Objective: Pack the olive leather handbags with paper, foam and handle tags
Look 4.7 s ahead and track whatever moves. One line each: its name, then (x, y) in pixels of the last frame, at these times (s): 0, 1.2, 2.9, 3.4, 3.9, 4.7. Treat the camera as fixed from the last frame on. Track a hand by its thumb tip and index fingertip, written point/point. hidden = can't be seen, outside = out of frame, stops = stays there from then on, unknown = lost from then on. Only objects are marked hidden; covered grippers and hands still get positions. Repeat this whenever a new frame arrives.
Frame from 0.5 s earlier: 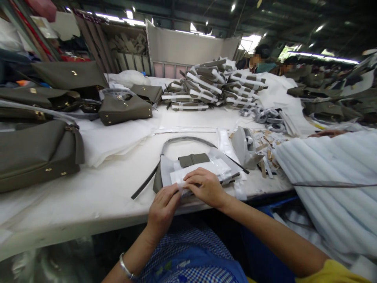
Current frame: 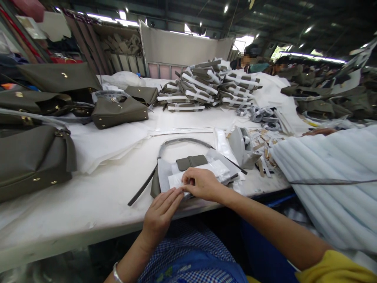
small piece of clear tape: hidden hidden (198, 176) hidden hidden (179, 191)
right hand: (184, 187)/(186, 185) (257, 134)/(256, 140) (202, 169)/(206, 182) unknown

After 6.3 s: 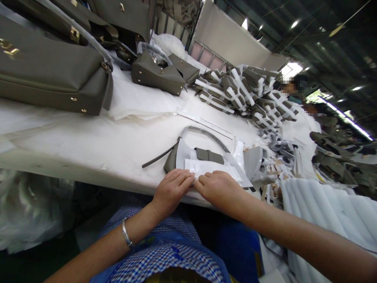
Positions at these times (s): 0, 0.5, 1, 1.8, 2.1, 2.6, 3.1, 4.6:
small piece of clear tape: (195, 178) (191, 172) (192, 170) (200, 176) (200, 176) (200, 176) (200, 176) hidden
left hand: (194, 186)/(196, 179) (192, 185)/(195, 179) (193, 185)/(196, 178) (191, 185)/(200, 176) (190, 184)/(200, 178) (185, 189)/(200, 186) (192, 183)/(202, 172) unknown
right hand: (201, 186)/(200, 187) (193, 176)/(197, 180) (192, 174)/(196, 167) (193, 163)/(193, 144) (188, 159)/(188, 145) (217, 158)/(215, 152) (231, 169)/(231, 161) (285, 190)/(280, 182)

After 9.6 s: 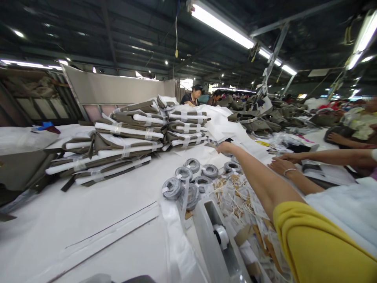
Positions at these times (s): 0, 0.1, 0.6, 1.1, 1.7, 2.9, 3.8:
coiled olive strap with paper band: hidden hidden (225, 163) (177, 210) hidden hidden hidden

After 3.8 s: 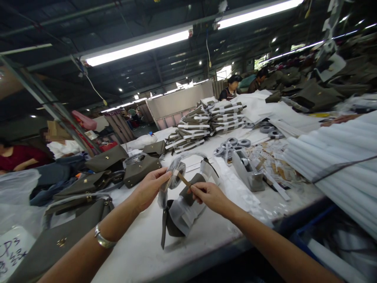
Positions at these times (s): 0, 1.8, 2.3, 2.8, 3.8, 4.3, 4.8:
olive handbag wrapped in paper and foam: (188, 205) hidden hidden (186, 203) hidden hidden (195, 200)
coiled olive strap with paper band: (176, 175) hidden hidden (181, 185) (184, 180) (186, 183) (187, 186)

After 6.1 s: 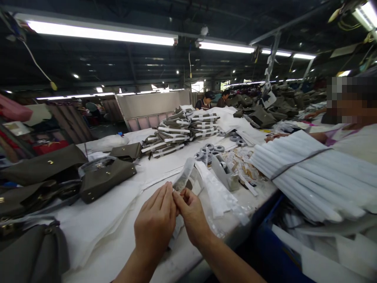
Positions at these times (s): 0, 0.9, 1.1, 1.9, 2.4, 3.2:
olive handbag wrapped in paper and foam: (180, 201) (170, 214) (174, 208) (175, 207) (175, 209) (177, 210)
coiled olive strap with paper band: (177, 191) (166, 197) (167, 196) (164, 192) (171, 194) (176, 194)
small piece of clear tape: hidden hidden hidden (239, 185) (203, 176) (200, 178)
left hand: (171, 200)/(174, 183) (193, 196)/(183, 192) (188, 198)/(178, 193) (179, 195)/(170, 189) (181, 198)/(175, 193) (180, 205)/(177, 197)
right hand: (175, 192)/(178, 201) (192, 197)/(189, 207) (217, 174)/(214, 174) (235, 182)/(237, 187) (204, 200)/(199, 179) (194, 198)/(198, 173)

